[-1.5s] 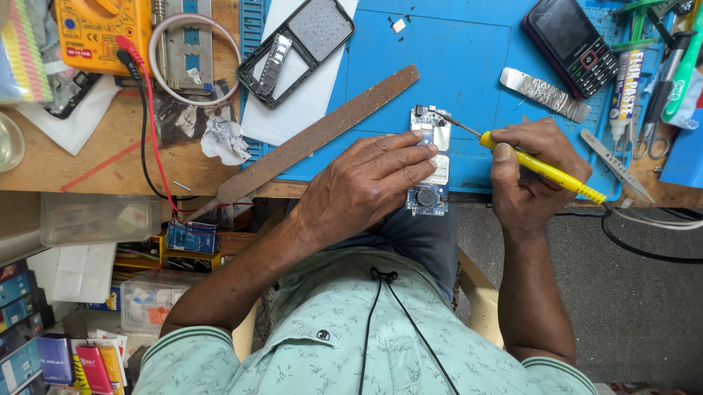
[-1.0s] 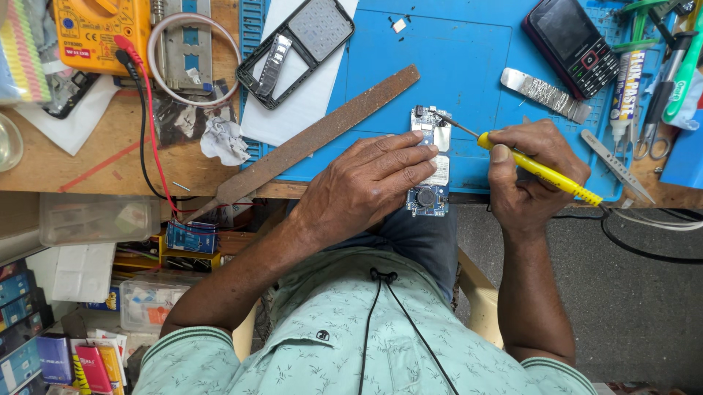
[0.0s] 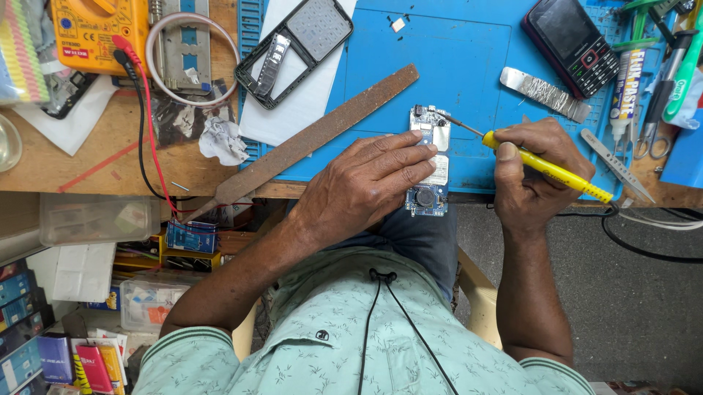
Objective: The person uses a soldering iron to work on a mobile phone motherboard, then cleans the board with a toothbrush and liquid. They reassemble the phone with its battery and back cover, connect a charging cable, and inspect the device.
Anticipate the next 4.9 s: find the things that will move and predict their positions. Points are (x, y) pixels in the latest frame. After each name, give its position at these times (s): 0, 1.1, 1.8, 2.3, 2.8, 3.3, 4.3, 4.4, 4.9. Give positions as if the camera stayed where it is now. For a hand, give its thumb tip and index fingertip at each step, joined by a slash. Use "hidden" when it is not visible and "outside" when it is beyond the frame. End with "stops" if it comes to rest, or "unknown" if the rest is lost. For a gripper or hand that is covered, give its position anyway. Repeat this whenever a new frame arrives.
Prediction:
yellow soldering iron: (527, 157) (566, 301) (592, 341) (548, 185) (531, 167) (528, 165) (528, 162) (528, 162) (527, 169)
blue phone motherboard: (429, 160) (469, 199) (471, 266) (443, 186) (436, 170) stops
left hand: (407, 190)/(433, 165) (440, 226)/(475, 207) (436, 277)/(476, 275) (422, 206)/(451, 190) (420, 193)/(445, 173) stops
right hand: (508, 143)/(503, 141) (561, 301)/(572, 275) (575, 337)/(585, 309) (520, 166)/(523, 167) (505, 149)/(508, 154) (501, 147)/(507, 149) stops

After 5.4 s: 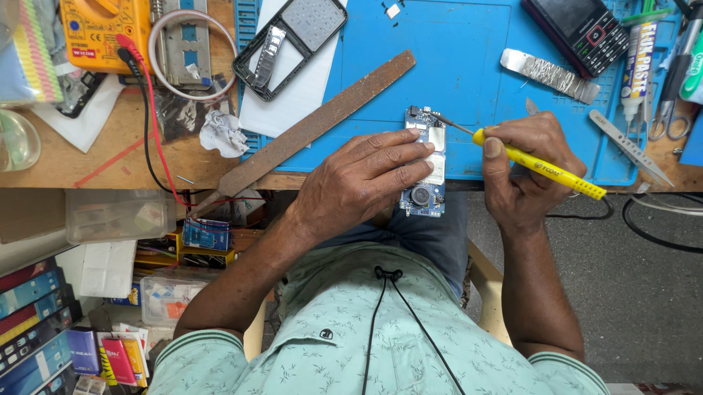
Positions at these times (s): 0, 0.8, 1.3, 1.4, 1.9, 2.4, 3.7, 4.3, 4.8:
yellow soldering iron: (521, 157) (522, 157) (524, 157) (524, 157) (524, 158) (524, 157) (524, 157) (525, 156) (550, 167)
blue phone motherboard: (424, 161) (428, 163) (428, 163) (428, 163) (429, 163) (430, 163) (430, 162) (431, 161) (449, 173)
left hand: (408, 190)/(430, 167) (413, 191)/(434, 170) (411, 192)/(433, 170) (411, 192)/(434, 170) (413, 191)/(434, 170) (413, 192)/(435, 169) (412, 193)/(437, 171) (412, 192)/(438, 168) (432, 200)/(457, 179)
right hand: (491, 136)/(493, 137) (491, 136)/(495, 137) (494, 137)/(496, 137) (495, 137)/(497, 137) (495, 137)/(498, 138) (496, 137)/(499, 138) (494, 136)/(497, 138) (502, 133)/(501, 138) (523, 148)/(525, 149)

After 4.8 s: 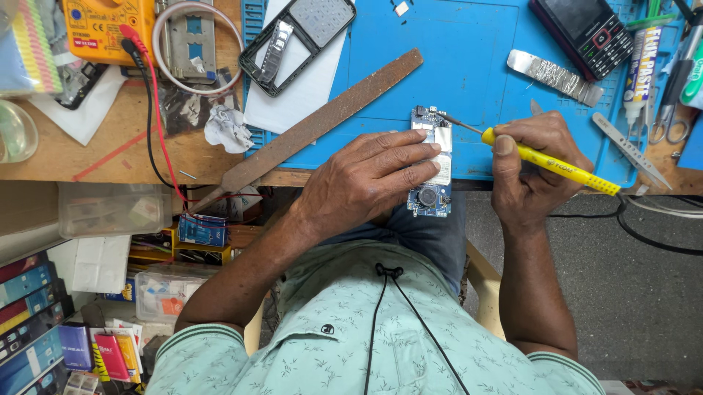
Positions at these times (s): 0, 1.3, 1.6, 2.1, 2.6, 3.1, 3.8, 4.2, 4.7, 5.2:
yellow soldering iron: (529, 155) (519, 150) (520, 153) (517, 154) (512, 156) (510, 157) (525, 156) (510, 160) stops
right hand: (503, 136)/(505, 137) (492, 129)/(494, 130) (492, 133)/(495, 133) (490, 132)/(493, 134) (488, 135)/(489, 136) (486, 138)/(487, 139) (502, 140)/(502, 139) (483, 143)/(487, 142) (482, 143)/(487, 142) (488, 142)/(493, 143)

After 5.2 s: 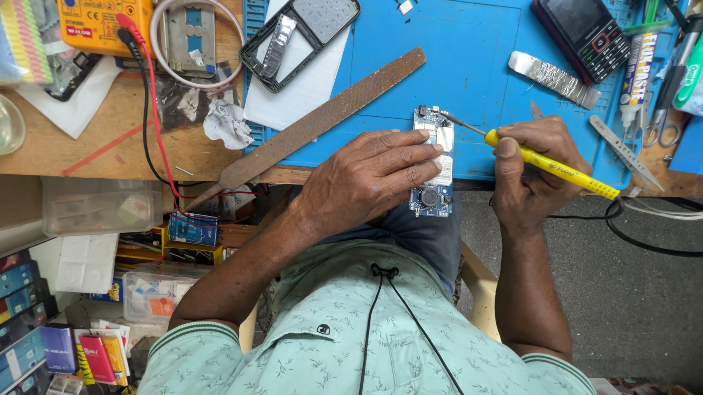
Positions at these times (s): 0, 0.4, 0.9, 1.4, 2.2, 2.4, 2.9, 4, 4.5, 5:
yellow soldering iron: (532, 157) (529, 158) (533, 157) (526, 160) (526, 161) (526, 161) (525, 162) (521, 169) (521, 170) (517, 176)
right hand: (505, 137)/(509, 139) (502, 140)/(504, 139) (506, 138)/(507, 142) (502, 139)/(502, 142) (500, 144)/(504, 145) (501, 144)/(505, 145) (500, 144)/(503, 145) (497, 151)/(498, 150) (495, 152)/(497, 151) (493, 155)/(492, 155)

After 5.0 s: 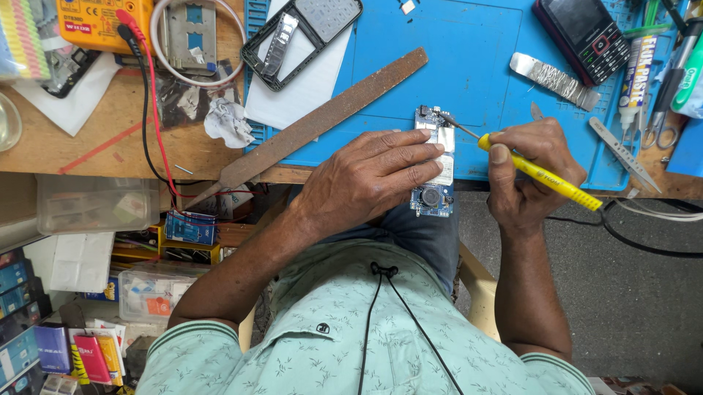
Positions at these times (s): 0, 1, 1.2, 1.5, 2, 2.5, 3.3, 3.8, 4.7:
yellow soldering iron: (522, 162) (522, 162) (522, 163) (522, 162) (520, 165) (519, 164) (601, 199) outside outside
blue phone motherboard: (434, 160) (431, 163) (431, 163) (431, 163) (430, 166) (428, 169) (437, 206) (494, 301) (453, 345)
right hand: (497, 142)/(497, 142) (496, 144)/(496, 142) (496, 143)/(497, 142) (497, 142)/(496, 142) (498, 146)/(498, 144) (495, 145)/(496, 143) (594, 189)/(592, 181) outside outside

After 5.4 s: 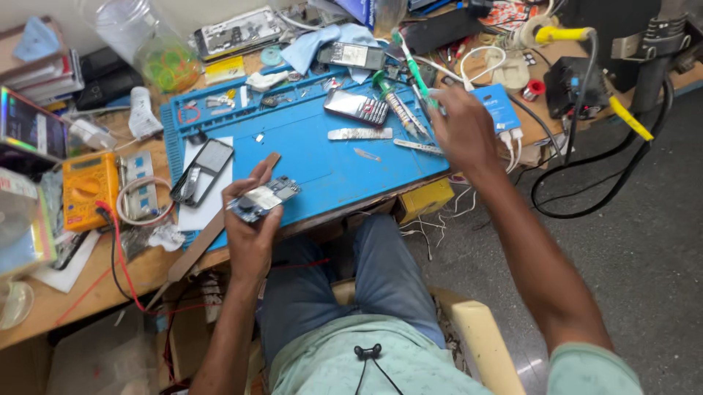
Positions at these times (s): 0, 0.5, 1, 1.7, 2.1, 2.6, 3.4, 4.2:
blue phone motherboard: (265, 199) (195, 231) (207, 226) (18, 318) (18, 318) (18, 318) (18, 318) (203, 197)
green and white toothbrush: (416, 75) (423, 57) (259, 111) outside outside outside (167, 279) (339, 187)
left hand: (281, 206)/(256, 177) (267, 214)/(237, 191) (276, 201)/(266, 179) outside outside outside outside (253, 206)/(249, 189)
right hand: (432, 110)/(432, 101) (417, 76)/(420, 62) (256, 140)/(254, 121) outside outside outside (129, 335)/(99, 300) (316, 206)/(298, 184)

